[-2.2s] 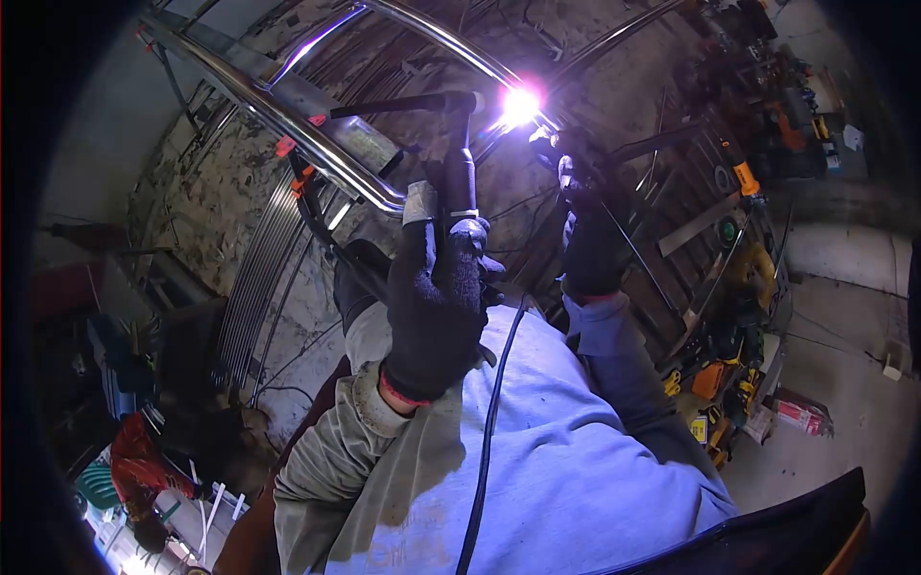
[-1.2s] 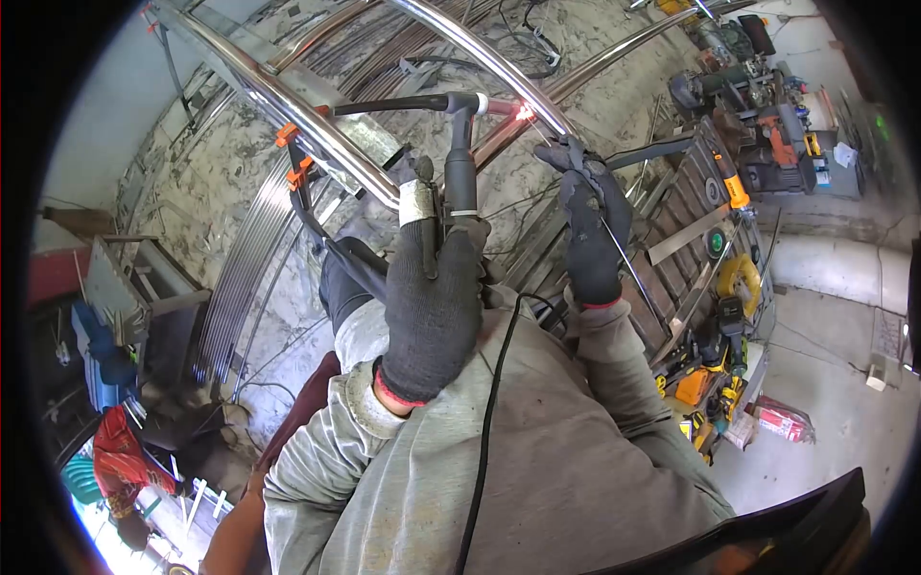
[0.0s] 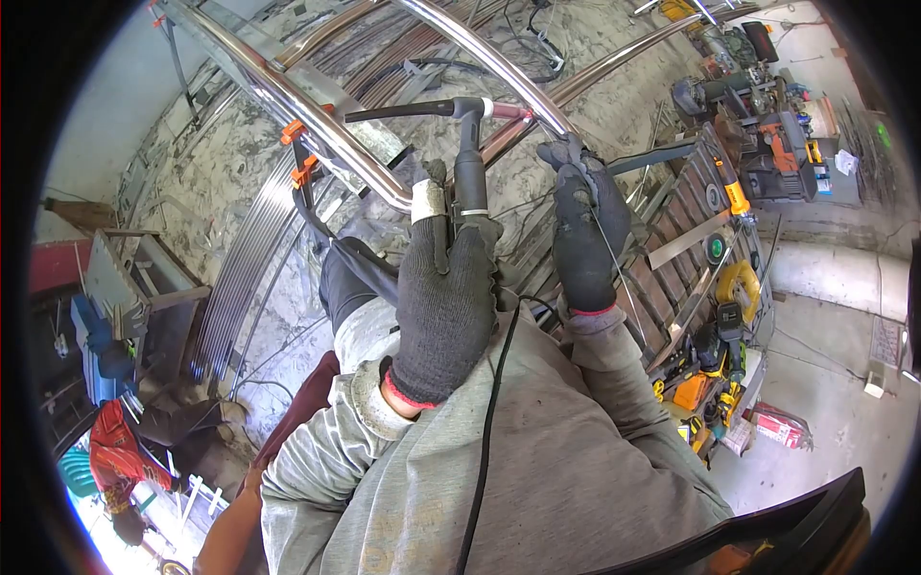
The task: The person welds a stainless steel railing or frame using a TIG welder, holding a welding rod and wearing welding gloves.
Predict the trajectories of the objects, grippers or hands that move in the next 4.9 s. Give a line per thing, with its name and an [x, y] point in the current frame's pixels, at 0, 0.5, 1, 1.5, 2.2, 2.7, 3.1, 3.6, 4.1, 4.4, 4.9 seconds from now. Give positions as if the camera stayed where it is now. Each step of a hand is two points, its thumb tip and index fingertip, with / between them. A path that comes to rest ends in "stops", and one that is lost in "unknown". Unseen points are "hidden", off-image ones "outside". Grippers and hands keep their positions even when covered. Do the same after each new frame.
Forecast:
left hand: [485, 238]/[457, 186] [481, 228]/[453, 187] [480, 238]/[456, 185] [475, 227]/[466, 196] [486, 240]/[494, 239] [478, 228]/[437, 184] [475, 223]/[438, 180] [475, 233]/[439, 175] [476, 234]/[445, 189] [476, 233]/[449, 186] [472, 224]/[483, 216]
right hand: [565, 174]/[567, 139] [570, 172]/[558, 152] [568, 185]/[570, 141] [567, 178]/[567, 142] [567, 180]/[564, 162] [564, 174]/[562, 143] stops

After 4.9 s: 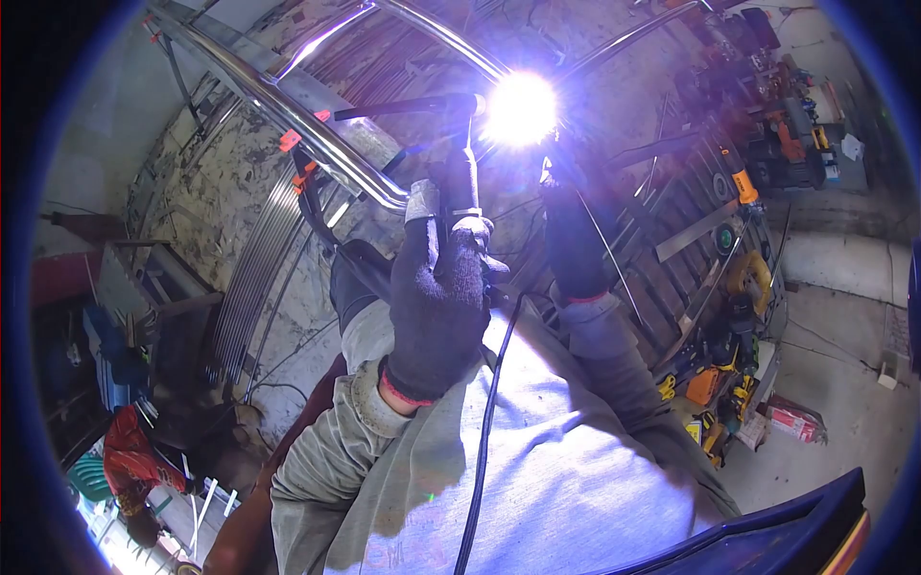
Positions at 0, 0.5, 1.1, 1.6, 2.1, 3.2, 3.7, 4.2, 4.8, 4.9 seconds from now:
thin metal filler rod: [584, 204] [588, 201] [592, 195] [604, 209] [605, 215] [593, 205] [595, 206] stops
left hand: [463, 221]/[475, 213] [474, 241]/[458, 208] [469, 232]/[478, 235] [475, 244]/[466, 217] [477, 237]/[478, 228] [468, 231]/[476, 240] [470, 231]/[476, 237] [465, 232]/[472, 230] [467, 238]/[444, 200] [470, 238]/[438, 191]
right hand: [551, 178]/[557, 133] [565, 173]/[562, 147] [571, 173]/[568, 158] [581, 188]/[583, 147] [574, 189]/[573, 157] [576, 185]/[571, 159] [577, 185]/[574, 154] [577, 185]/[574, 154] [583, 188]/[582, 156] [585, 193]/[581, 159]

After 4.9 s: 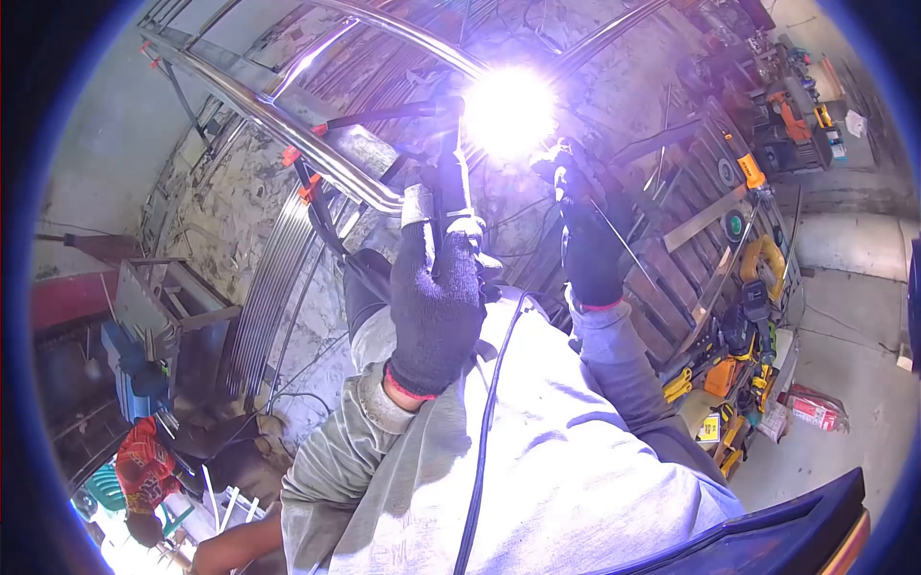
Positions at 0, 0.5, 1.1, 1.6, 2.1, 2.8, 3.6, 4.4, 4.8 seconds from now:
TIG welding torch: [452, 161] [443, 160] [281, 168] [232, 191] [283, 187] [100, 312] [131, 324] [167, 190] [263, 137]
thin metal filler rod: [590, 200] [587, 197] [622, 215] [639, 224] [457, 227] hidden hidden hidden hidden
left hand: [463, 235]/[431, 192] [453, 223]/[421, 187] [307, 219]/[319, 202] [242, 253]/[283, 203] [288, 270]/[334, 195] [136, 338]/[154, 304] [155, 329]/[162, 312] [179, 211]/[185, 203] [269, 144]/[268, 142]
right hand: [573, 182]/[569, 150] [568, 183]/[558, 154] [434, 70]/[458, 72] [628, 200]/[605, 192] [496, 250]/[485, 230] [395, 31]/[414, 21] [621, 136]/[622, 136] [488, 275]/[484, 267] [392, 187]/[392, 178]

